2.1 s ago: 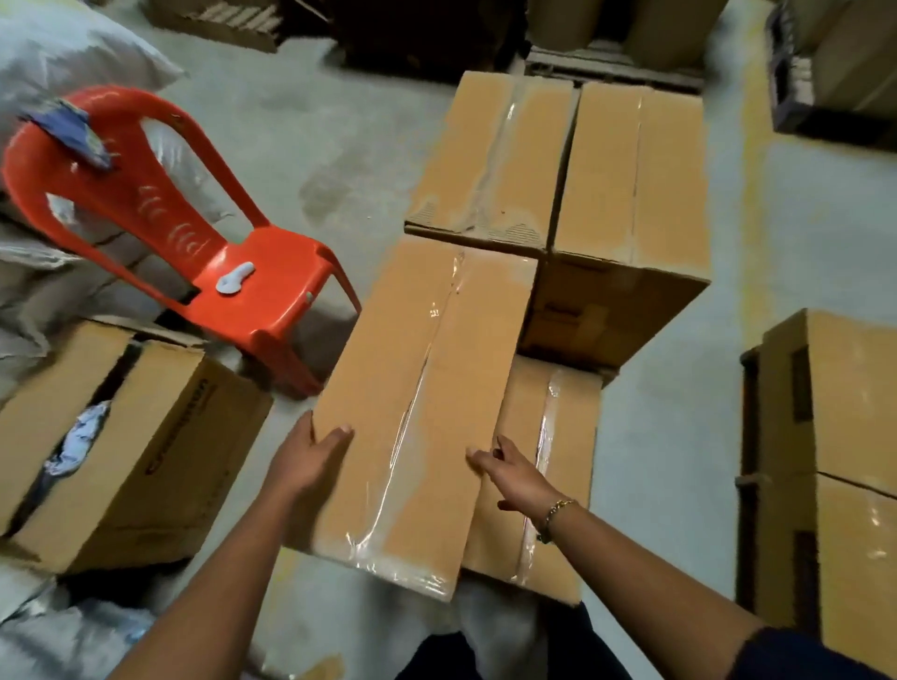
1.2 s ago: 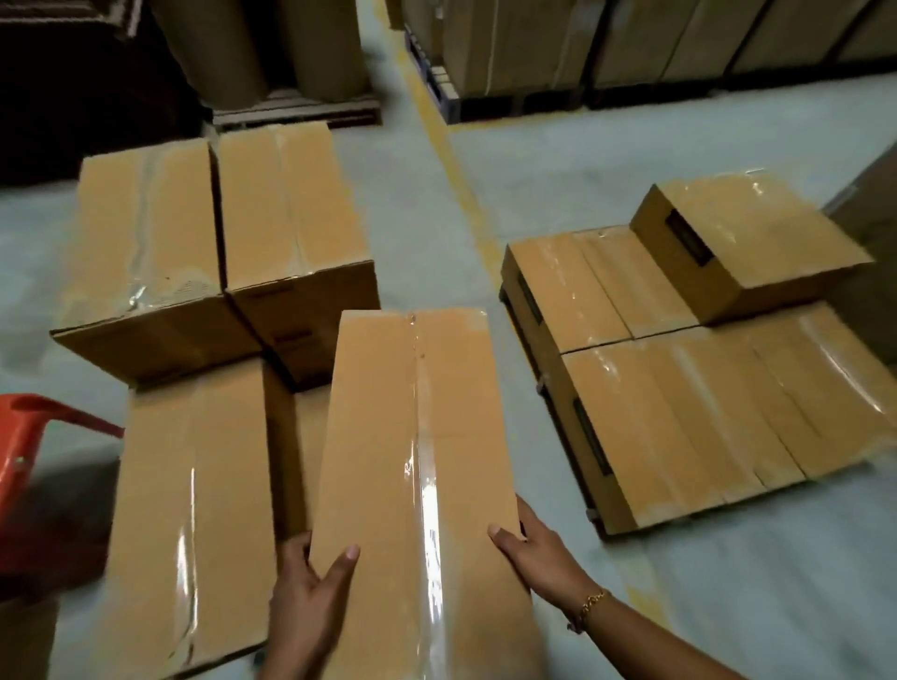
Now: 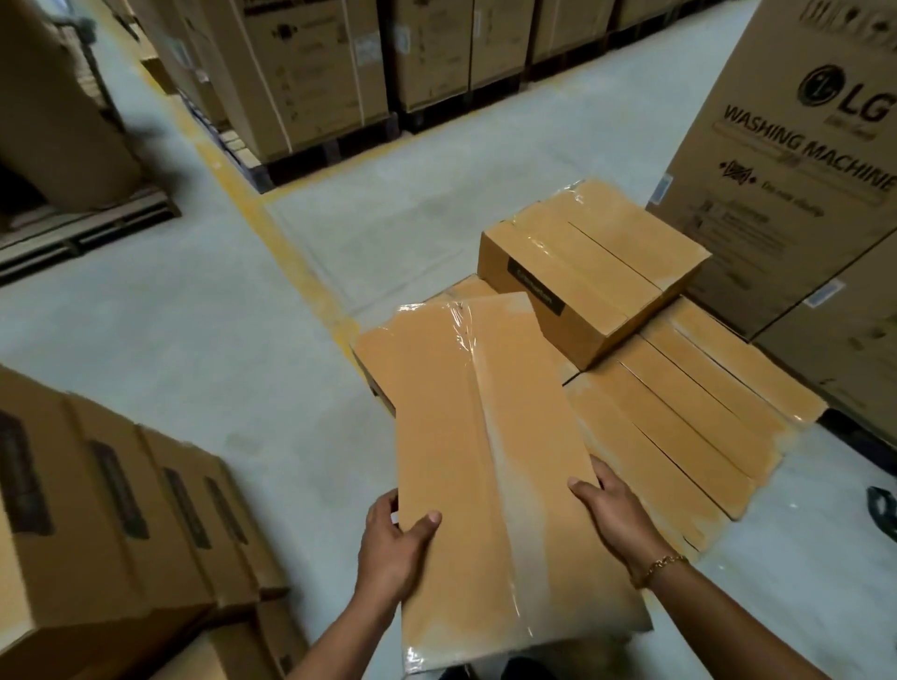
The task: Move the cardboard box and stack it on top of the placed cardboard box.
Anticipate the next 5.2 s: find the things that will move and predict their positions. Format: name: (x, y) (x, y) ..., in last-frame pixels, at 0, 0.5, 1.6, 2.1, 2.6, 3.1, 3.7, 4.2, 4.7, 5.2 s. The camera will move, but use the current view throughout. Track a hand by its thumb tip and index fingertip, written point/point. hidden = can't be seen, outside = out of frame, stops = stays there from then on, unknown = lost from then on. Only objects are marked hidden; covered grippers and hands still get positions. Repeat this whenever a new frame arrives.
taped brown cardboard box: (498, 463) (515, 402) (504, 349) (504, 332) (528, 344) (525, 351) (521, 348) (514, 336) (510, 332) (505, 325)
left hand: (437, 513)/(411, 494) (484, 421)/(458, 416) (503, 372)/(480, 369) (499, 354)/(476, 351) (544, 379)/(522, 378) (542, 378)/(516, 379) (538, 368)/(500, 372) (527, 352)/(490, 356) (517, 347)/(484, 349) (512, 341)/(479, 344)
right hand: (576, 481)/(576, 457) (581, 390)/(585, 384) (564, 330)/(557, 318) (554, 310)/(549, 300) (587, 330)/(588, 316) (592, 329)/(593, 318) (622, 380)/(618, 331) (606, 369)/(602, 318) (599, 361)/(598, 323) (592, 355)/(599, 326)

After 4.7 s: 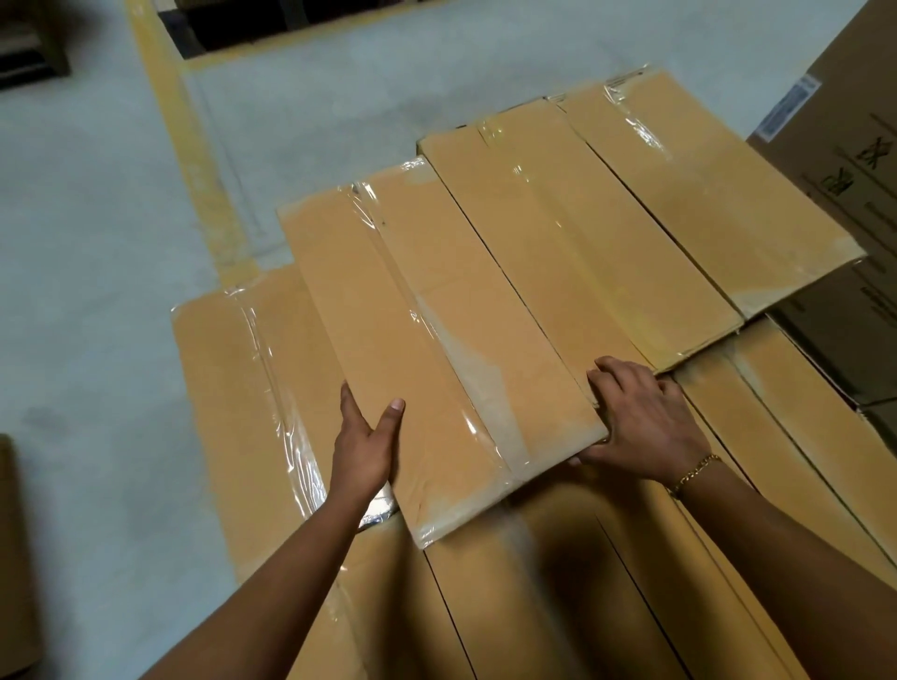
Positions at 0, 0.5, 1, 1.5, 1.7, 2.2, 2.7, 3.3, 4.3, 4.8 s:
taped brown cardboard box: (432, 341) (426, 325) (419, 317) (416, 311) stops
left hand: (398, 396)/(342, 381) (391, 381)/(335, 369) (391, 389)/(339, 379) (388, 393)/(344, 385) (385, 390)/(343, 383) (385, 386)/(334, 368) (250, 274)/(239, 223) outside unknown
right hand: (565, 464)/(588, 371) (552, 447)/(589, 378) (568, 441)/(590, 347) (569, 425)/(580, 353) (568, 422)/(581, 354) (572, 426)/(581, 351) (476, 388)/(529, 330) unknown

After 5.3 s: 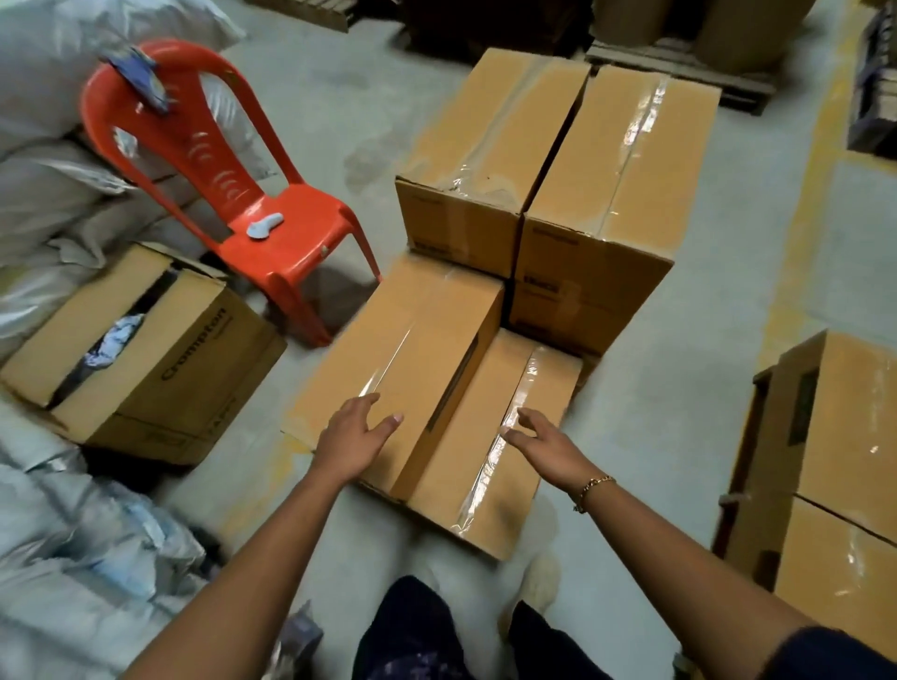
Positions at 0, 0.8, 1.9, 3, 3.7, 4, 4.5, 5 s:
taped brown cardboard box: (397, 365) (401, 353) (711, 608) outside outside outside outside outside
left hand: (398, 413)/(377, 394) (339, 366)/(324, 362) (612, 586)/(589, 540) outside outside outside outside/(876, 459) outside
right hand: (499, 424)/(515, 406) (401, 400)/(436, 416) outside outside outside outside outside outside

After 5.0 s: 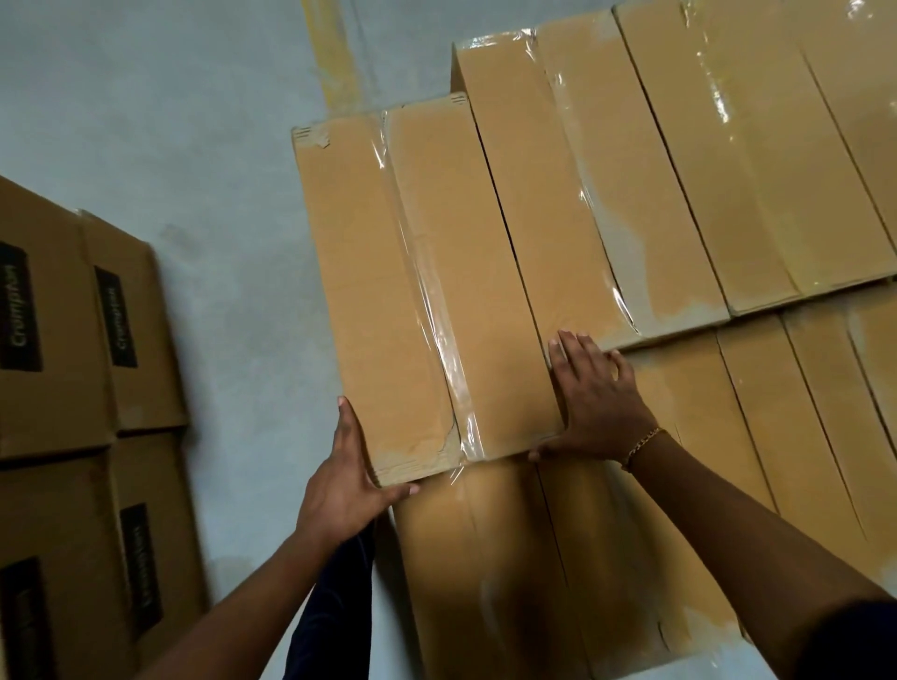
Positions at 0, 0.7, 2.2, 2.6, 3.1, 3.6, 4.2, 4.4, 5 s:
taped brown cardboard box: (421, 280) (413, 243) (408, 229) stops
left hand: (423, 487)/(341, 390) (409, 433)/(332, 337) (380, 377)/(320, 336) (382, 386)/(347, 343) (383, 382)/(350, 339) (345, 296)/(323, 246) (334, 215)/(310, 131) (249, 377)/(216, 210) unknown
right hand: (526, 455)/(557, 349) (515, 396)/(554, 350) (518, 378)/(552, 304) (520, 374)/(544, 308) (520, 373)/(544, 302) (526, 347)/(549, 338) (593, 309)/(660, 229) (657, 484)/(741, 324) unknown

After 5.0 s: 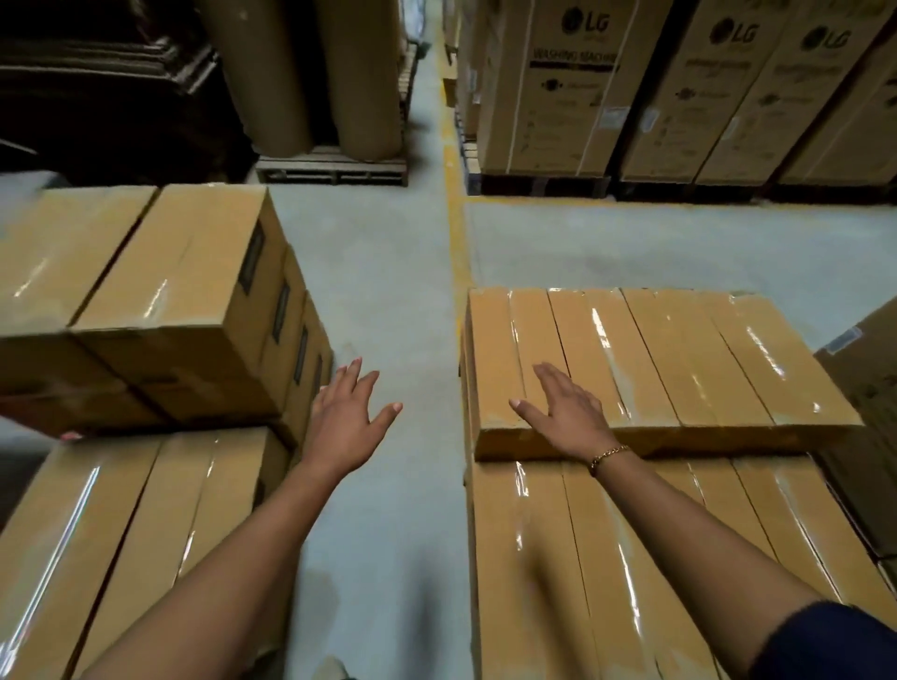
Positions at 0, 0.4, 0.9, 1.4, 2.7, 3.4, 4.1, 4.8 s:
taped brown cardboard box: (189, 540) (189, 540) (189, 540) (189, 540) (238, 544) (245, 541) (462, 671) (564, 648)
left hand: (396, 400)/(375, 371) (176, 471)/(163, 436) outside outside (124, 587)/(104, 592) (43, 595)/(41, 570) outside outside/(499, 666)
right hand: (515, 397)/(534, 362) (331, 430)/(364, 391) (137, 495)/(184, 446) (114, 566)/(166, 534) (209, 565)/(241, 558) (146, 616)/(206, 588) outside outside

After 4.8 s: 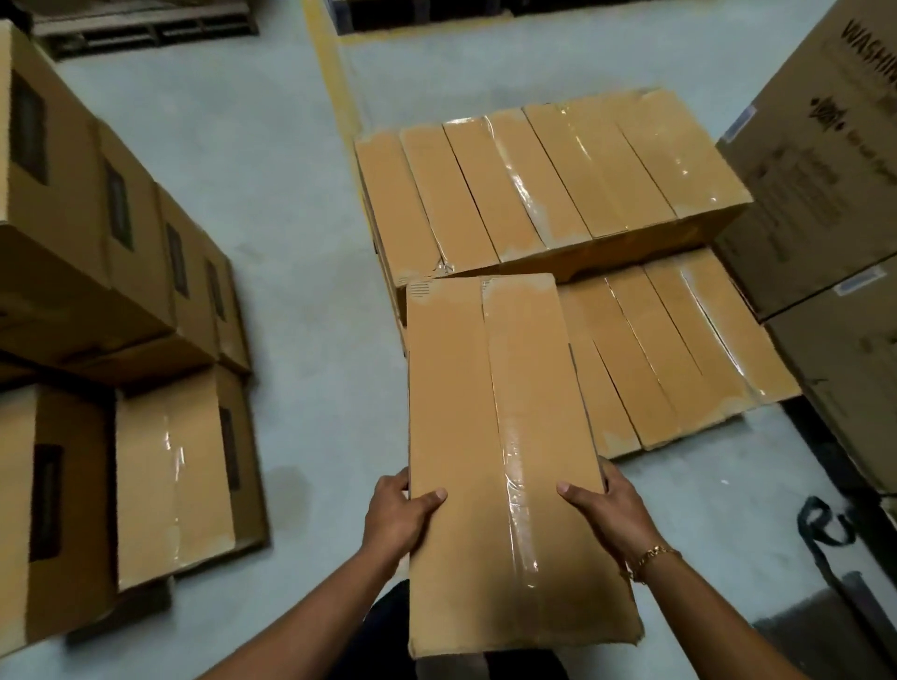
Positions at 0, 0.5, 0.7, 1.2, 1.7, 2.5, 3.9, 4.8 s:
taped brown cardboard box: (505, 451) (511, 419) (504, 406) (492, 385) (489, 382) (485, 382) stops
left hand: (446, 487)/(434, 475) (471, 464)/(457, 452) (468, 447)/(450, 435) (460, 431)/(438, 419) (458, 430)/(437, 416) (445, 394)/(420, 387) (442, 396)/(418, 386) (428, 392)/(418, 389)
right hand: (559, 484)/(577, 458) (556, 438)/(565, 416) (548, 428)/(555, 407) (537, 413)/(545, 393) (534, 409)/(542, 389) (525, 351)/(527, 358) (525, 357)/(528, 363) (523, 357)/(525, 372)

